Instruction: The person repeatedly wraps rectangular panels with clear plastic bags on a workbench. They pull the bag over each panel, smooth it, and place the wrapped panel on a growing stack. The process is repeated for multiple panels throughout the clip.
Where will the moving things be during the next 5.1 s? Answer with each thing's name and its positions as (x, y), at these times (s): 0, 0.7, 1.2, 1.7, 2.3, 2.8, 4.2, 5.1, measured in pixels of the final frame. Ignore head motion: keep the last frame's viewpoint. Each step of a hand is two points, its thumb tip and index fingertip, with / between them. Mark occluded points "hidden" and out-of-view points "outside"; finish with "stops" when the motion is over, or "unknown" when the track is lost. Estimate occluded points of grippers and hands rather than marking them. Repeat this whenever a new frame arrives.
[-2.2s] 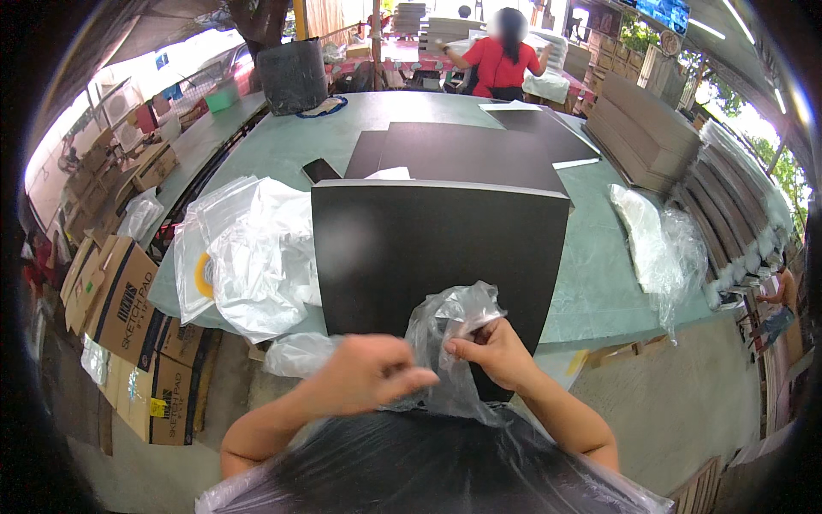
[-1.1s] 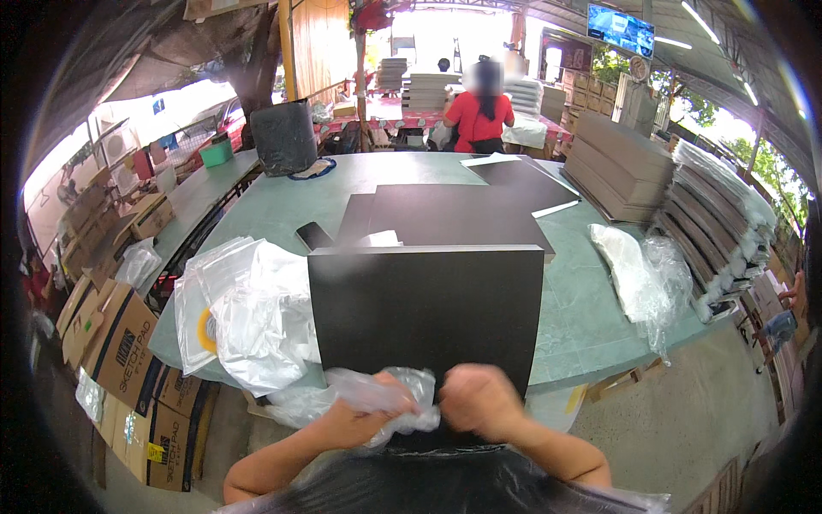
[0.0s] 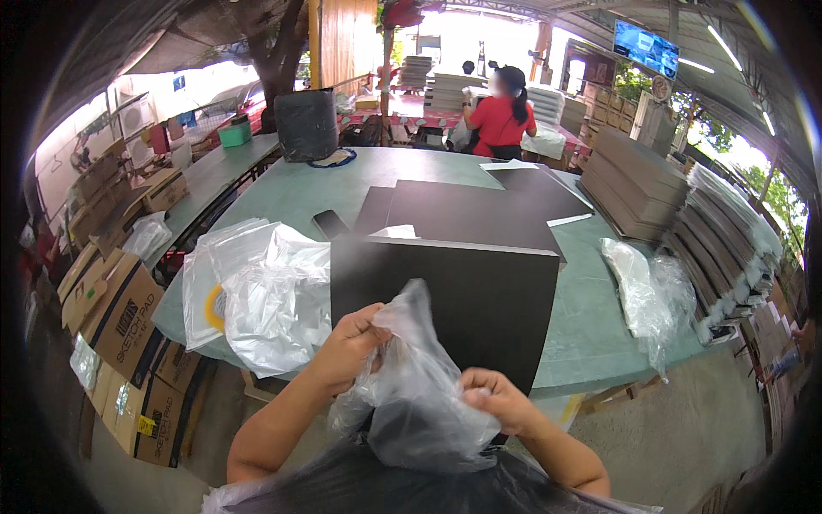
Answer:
clear plastic bag: (417, 385) (421, 385) (407, 431) (423, 431) (406, 435) (441, 372) (434, 326) (440, 480)
black and white rectangular panel: (443, 332) (443, 332) (443, 332) (443, 332) (443, 332) (443, 332) (433, 382) (440, 480)
left hand: (391, 328)/(405, 328) (400, 343)/(405, 338) (388, 377)/(392, 394) (354, 408)/(376, 404) (327, 360)/(331, 353) (325, 411)/(321, 407) (282, 303)/(289, 286) (321, 440)/(331, 435)
right hand: (475, 387)/(473, 391) (461, 374)/(466, 376) (484, 426)/(465, 438) (515, 436)/(496, 432) (508, 490)/(511, 483) (538, 372)/(526, 352) (613, 342)/(610, 318) (555, 429)/(535, 428)

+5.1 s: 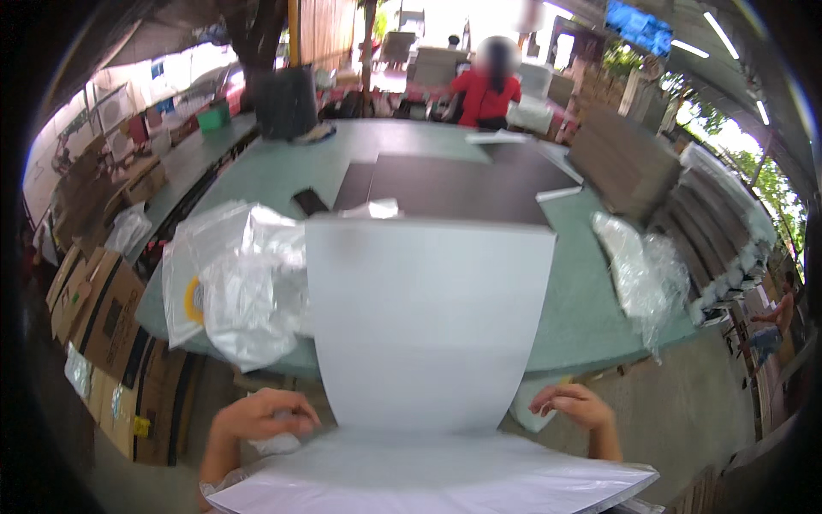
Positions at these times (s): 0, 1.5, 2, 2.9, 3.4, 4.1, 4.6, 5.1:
clear plastic bag: hidden (437, 379) (396, 392) (375, 383) (436, 387) (430, 436) (455, 403) (475, 373)
left hand: (310, 434)/(320, 427) (388, 409)/(377, 390) (355, 409)/(353, 410) (406, 386)/(399, 385) (432, 403)/(418, 405) (372, 493)/(383, 489) (380, 451)/(385, 445) (346, 459)/(344, 459)
right hand: (551, 414)/(530, 411) (537, 301)/(530, 312) (476, 397)/(464, 387) (428, 354)/(433, 378) (470, 356)/(468, 334) (481, 437)/(472, 422) (516, 380)/(509, 365) (580, 283)/(584, 270)

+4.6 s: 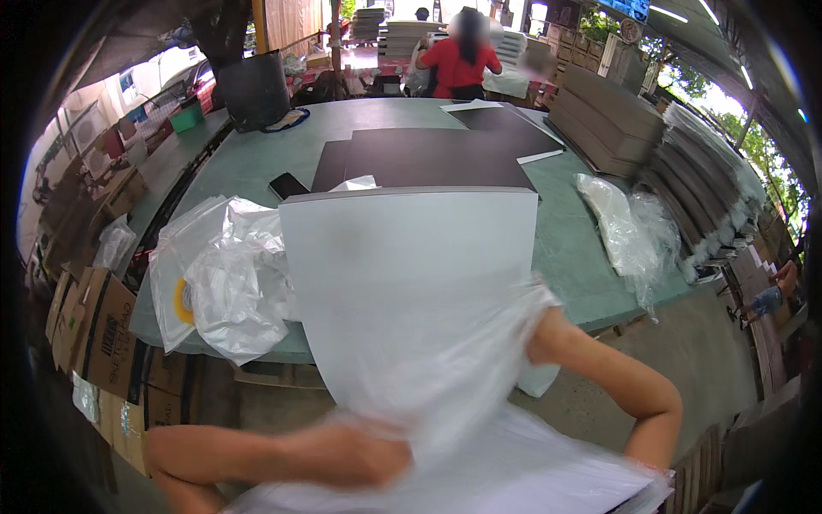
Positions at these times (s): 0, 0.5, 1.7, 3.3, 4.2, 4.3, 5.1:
clear plastic bag: (450, 379) (457, 353) (420, 365) (407, 471) (382, 464) (384, 466) (432, 472)
clear plastic bag: hidden hidden (246, 276) (246, 276) (239, 224) (211, 233) (386, 367)
black and white rectangular panel: (411, 293) (411, 293) (426, 369) (407, 471) (382, 463) (384, 466) (432, 472)
left hand: (376, 435)/(382, 427) (347, 444)/(346, 444) (327, 407)/(331, 404) (358, 484)/(382, 465) (177, 180)/(164, 164) (158, 223)/(143, 206) (346, 346)/(335, 303)
right hand: (511, 351)/(503, 335) (569, 246)/(573, 233) (490, 393)/(486, 389) (548, 427)/(517, 447) (466, 416)/(468, 412) (469, 414)/(471, 410) (461, 363)/(456, 353)

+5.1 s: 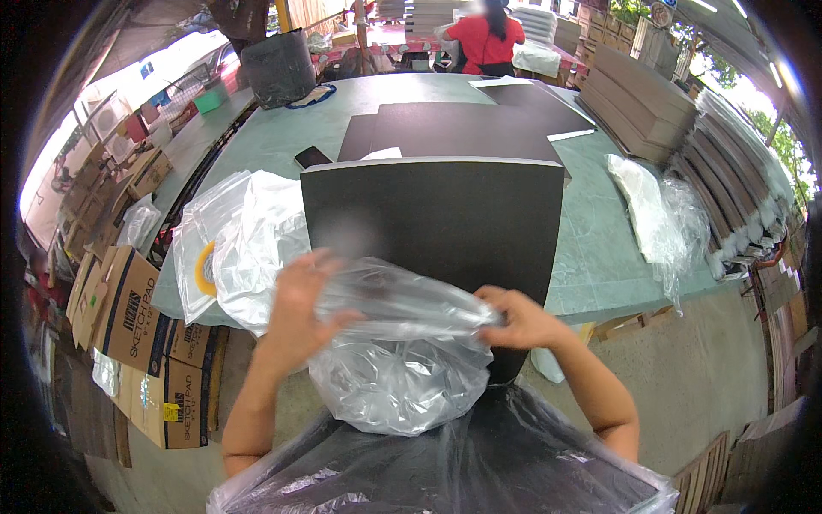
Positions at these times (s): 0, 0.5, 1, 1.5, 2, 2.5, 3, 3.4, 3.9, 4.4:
clear plastic bag: (401, 344) (400, 351) (375, 322) (424, 335) (408, 361) (359, 320) (388, 330) (461, 364) (443, 316) (484, 353)
left hand: (358, 321)/(347, 277) (392, 316)/(390, 345) (422, 354)/(399, 352) (370, 355)/(362, 360) (280, 329)/(278, 317) (256, 283)/(252, 285) (429, 364)/(425, 366) (380, 372)/(387, 376) (395, 394)/(406, 384) (387, 421)/(389, 415)
right hand: (477, 341)/(473, 330) (455, 344)/(435, 330) (425, 347)/(425, 353) (517, 278)/(512, 283) (461, 321)/(464, 325) (509, 307)/(508, 325) (503, 274)/(482, 283) (524, 416)/(497, 431) (553, 289)/(544, 263) (562, 271)/(567, 245)

